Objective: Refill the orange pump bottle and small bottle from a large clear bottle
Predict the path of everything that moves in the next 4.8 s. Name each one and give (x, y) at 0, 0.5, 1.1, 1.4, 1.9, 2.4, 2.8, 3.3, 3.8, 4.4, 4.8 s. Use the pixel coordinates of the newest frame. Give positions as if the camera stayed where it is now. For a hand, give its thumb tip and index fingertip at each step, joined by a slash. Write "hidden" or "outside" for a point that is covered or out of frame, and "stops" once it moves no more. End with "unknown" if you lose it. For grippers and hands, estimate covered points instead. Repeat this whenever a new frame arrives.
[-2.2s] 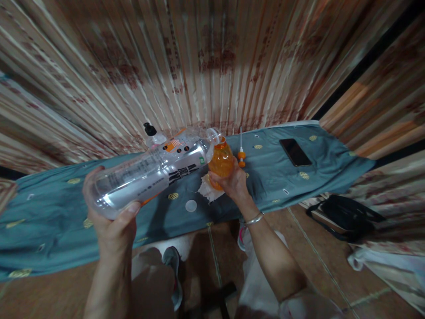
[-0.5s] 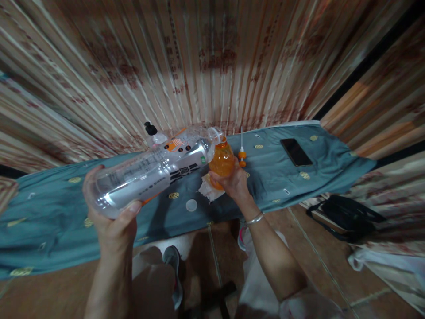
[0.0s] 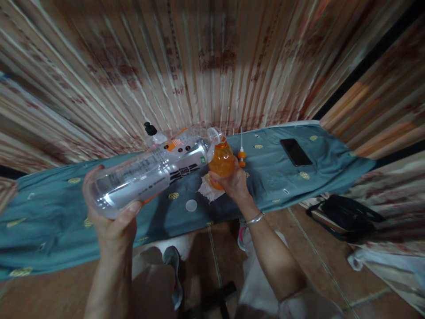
large clear plastic bottle: hidden (153, 173) (165, 170) (172, 169) (183, 165) (179, 168) (178, 179) (182, 181) (153, 173) (139, 176) (143, 181)
right hand: (209, 173)/(224, 158) (209, 172)/(224, 157) (208, 172)/(224, 159) (208, 173)/(225, 158) (207, 174)/(224, 158) (206, 176)/(232, 151) (211, 181)/(246, 144) unknown

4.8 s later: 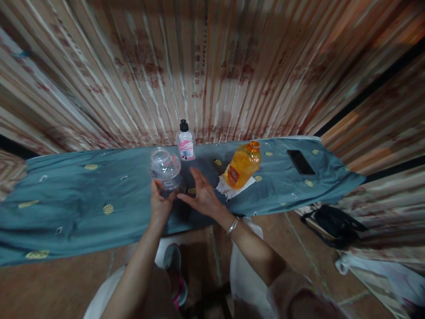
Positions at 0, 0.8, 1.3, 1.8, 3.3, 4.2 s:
clear round bottle cap: hidden hidden (235, 196) (266, 147) (253, 151) (253, 151)
left hand: (179, 190)/(163, 179) (217, 186)/(204, 162) (232, 182)/(211, 157) (251, 175)/(235, 154) (255, 178)/(240, 156) (256, 179)/(242, 158)
right hand: (179, 196)/(190, 168) (205, 207)/(203, 197) (230, 200)/(229, 188) (259, 154)/(257, 135) (251, 153)/(252, 154) (246, 152)/(253, 151)

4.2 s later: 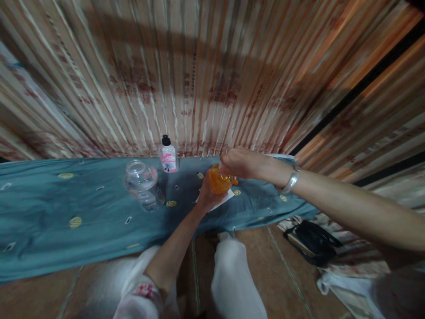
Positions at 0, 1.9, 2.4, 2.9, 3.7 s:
clear round bottle cap: (224, 167) (200, 171) (207, 224) (180, 201) (183, 200)
right hand: (220, 169)/(228, 167) (202, 179)/(198, 169) (208, 232)/(203, 222) (182, 207)/(176, 198) (243, 178)/(237, 170)

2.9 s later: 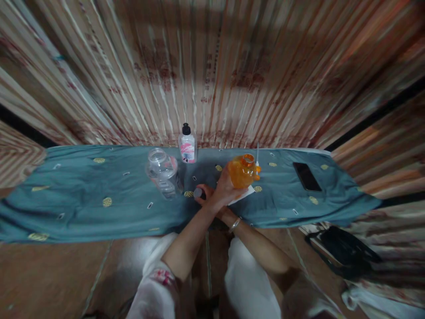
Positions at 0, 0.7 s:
right hand: (199, 197)/(193, 189) (266, 173)/(258, 164)

